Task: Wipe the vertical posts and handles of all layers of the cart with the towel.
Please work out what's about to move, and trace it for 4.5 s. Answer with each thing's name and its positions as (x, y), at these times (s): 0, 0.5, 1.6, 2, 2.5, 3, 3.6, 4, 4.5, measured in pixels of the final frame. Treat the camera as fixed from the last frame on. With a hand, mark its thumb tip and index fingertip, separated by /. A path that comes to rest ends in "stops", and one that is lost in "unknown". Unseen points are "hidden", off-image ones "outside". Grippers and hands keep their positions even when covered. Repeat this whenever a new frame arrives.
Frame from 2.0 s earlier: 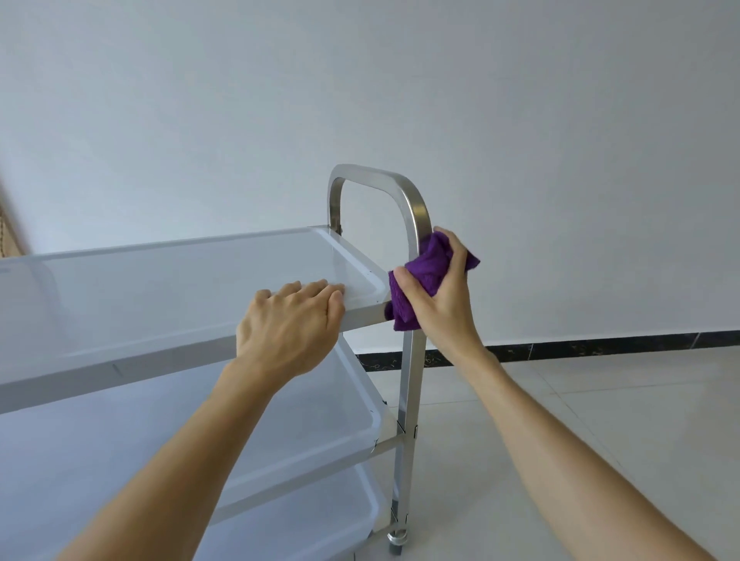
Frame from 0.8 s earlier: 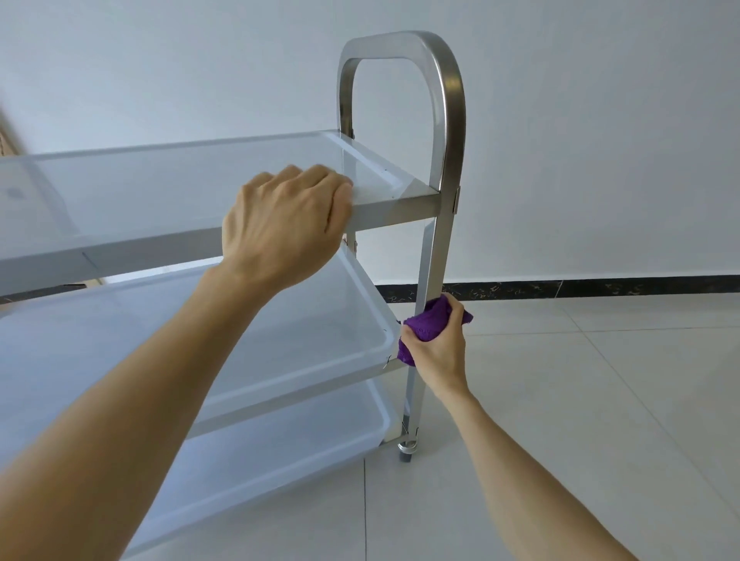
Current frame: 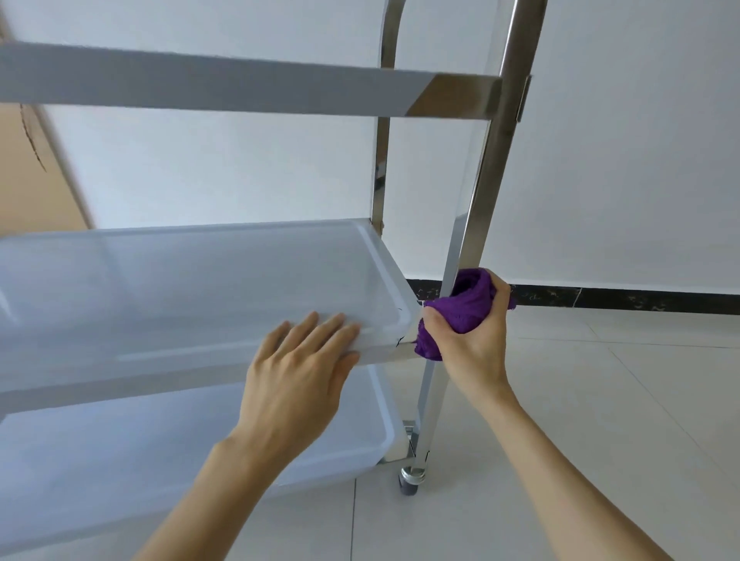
purple towel: (460, 308) (472, 360) (462, 442) (435, 354) (323, 345) (288, 382) (294, 350) (241, 366) (176, 372)
left hand: (347, 355)/(349, 331) (358, 362)/(360, 342) (377, 367)/(384, 329) (270, 361)/(267, 334) (149, 412)/(175, 356) (238, 385)/(263, 322) (261, 378)/(288, 314) (203, 404)/(233, 331) (139, 419)/(160, 345)
right hand: (427, 312)/(466, 276) (440, 361)/(487, 327) (432, 438)/(463, 403) (414, 368)/(414, 320) (333, 389)/(299, 315) (304, 433)/(292, 277) (416, 364)/(385, 320) (407, 369)/(391, 302) (256, 374)/(230, 318)

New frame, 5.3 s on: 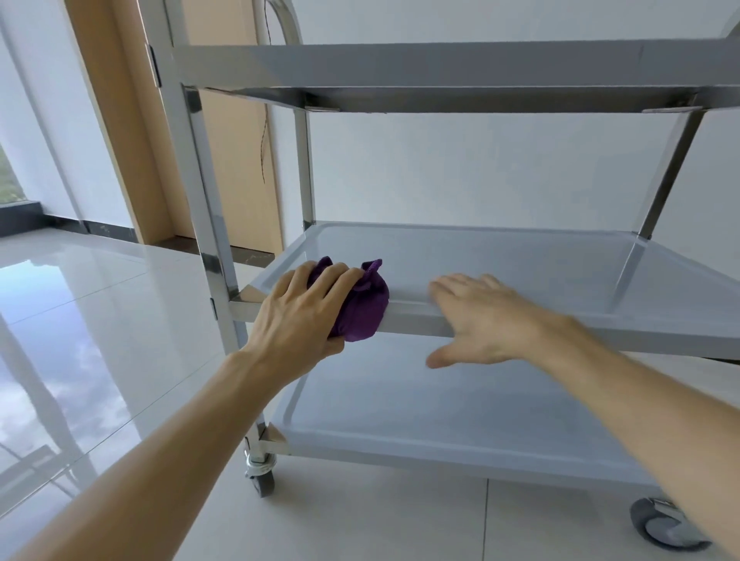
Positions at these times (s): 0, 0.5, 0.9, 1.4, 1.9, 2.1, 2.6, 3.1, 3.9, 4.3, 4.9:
purple towel: (358, 301) (317, 298) (182, 204) (214, 267) (200, 196) (215, 272) (244, 360) (261, 403) (252, 447) (296, 406) (336, 432)
left hand: (337, 335)/(356, 275) (306, 333)/(318, 274) (185, 208)/(172, 181) (235, 278)/(188, 251) (219, 207)/(176, 182) (226, 282)/(197, 258) (260, 361)/(234, 335) (268, 390)/(252, 378) (276, 426)/(252, 442) (287, 402)/(299, 397) (269, 427)/(277, 413)
right hand: (425, 360)/(444, 312) (392, 326)/(381, 274) (350, 333)/(344, 281) (364, 325)/(343, 275) (360, 328)/(346, 279) (330, 335)/(331, 279) (337, 411)/(324, 396) (356, 424)/(351, 409) (317, 446)/(312, 393) (308, 416)/(295, 386) (357, 406)/(365, 388)

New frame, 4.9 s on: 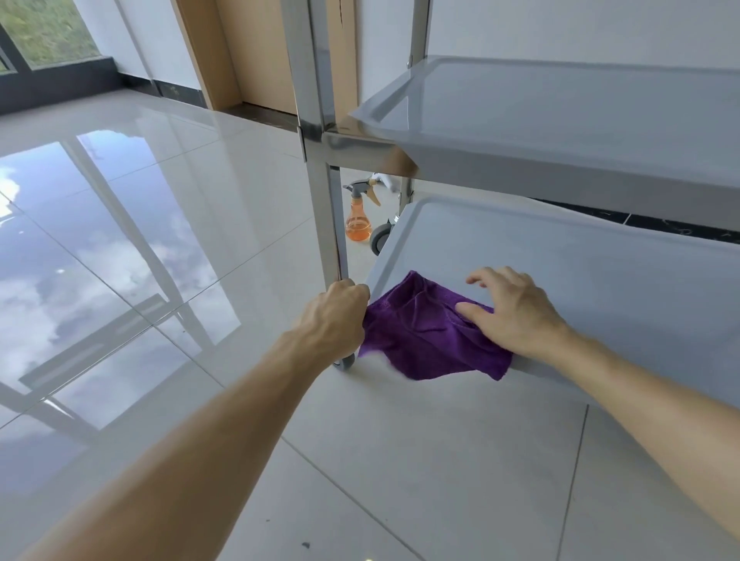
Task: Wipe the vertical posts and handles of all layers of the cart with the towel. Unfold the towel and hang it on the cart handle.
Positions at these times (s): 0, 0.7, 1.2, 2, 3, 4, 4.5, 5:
purple towel: (428, 331) (550, 359) (518, 350) (633, 381) outside hidden hidden hidden
three-tier steel cart: (549, 156) (549, 156) (549, 156) (549, 156) (549, 156) (549, 156) outside outside
left hand: (355, 314)/(364, 300) (351, 322)/(360, 318) (365, 324)/(388, 307) (470, 334)/(467, 319) (583, 351)/(585, 329) unknown
right hand: (458, 307)/(468, 287) (520, 394)/(493, 332) (495, 373)/(466, 315) (607, 414)/(576, 342) outside unknown

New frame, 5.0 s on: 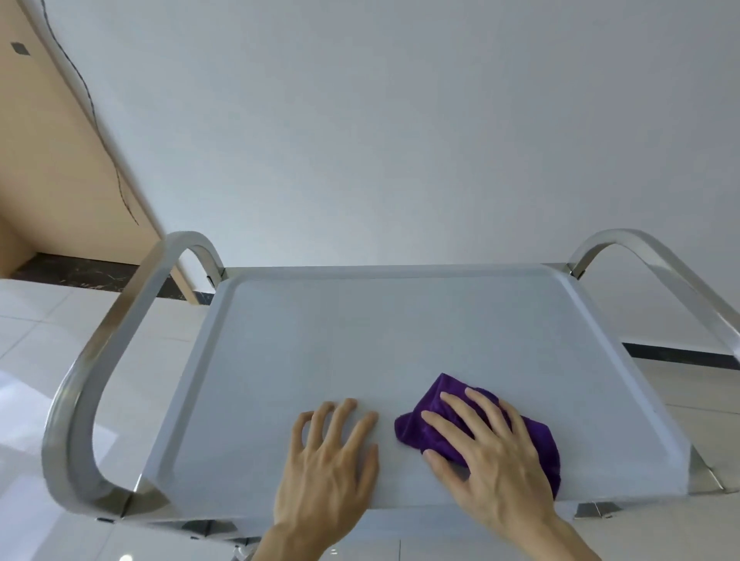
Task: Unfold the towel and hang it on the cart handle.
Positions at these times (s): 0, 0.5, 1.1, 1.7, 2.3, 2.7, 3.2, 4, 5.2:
purple towel: (474, 430) (485, 319) (475, 279) (457, 251) (452, 217) (457, 97) (468, 89) (376, 122) (260, 141)
three-tier steel cart: (399, 387) (432, 297) (436, 261) (413, 238) (429, 236) stops
left hand: (367, 453)/(368, 425) (401, 330)/(401, 314) (401, 284)/(403, 272) (392, 256)/(393, 256) (379, 202)/(387, 195) (404, 135)/(413, 149) (417, 118)/(441, 150) (332, 48)/(338, 33) (243, 146)/(255, 146)
right hand: (432, 452)/(431, 418) (450, 335)/(449, 313) (445, 289)/(444, 274) (434, 267)/(428, 244) (468, 207)/(473, 209) (480, 81)/(473, 92) (512, 19)/(496, 16) (441, 148)/(446, 151) (271, 137)/(258, 146)

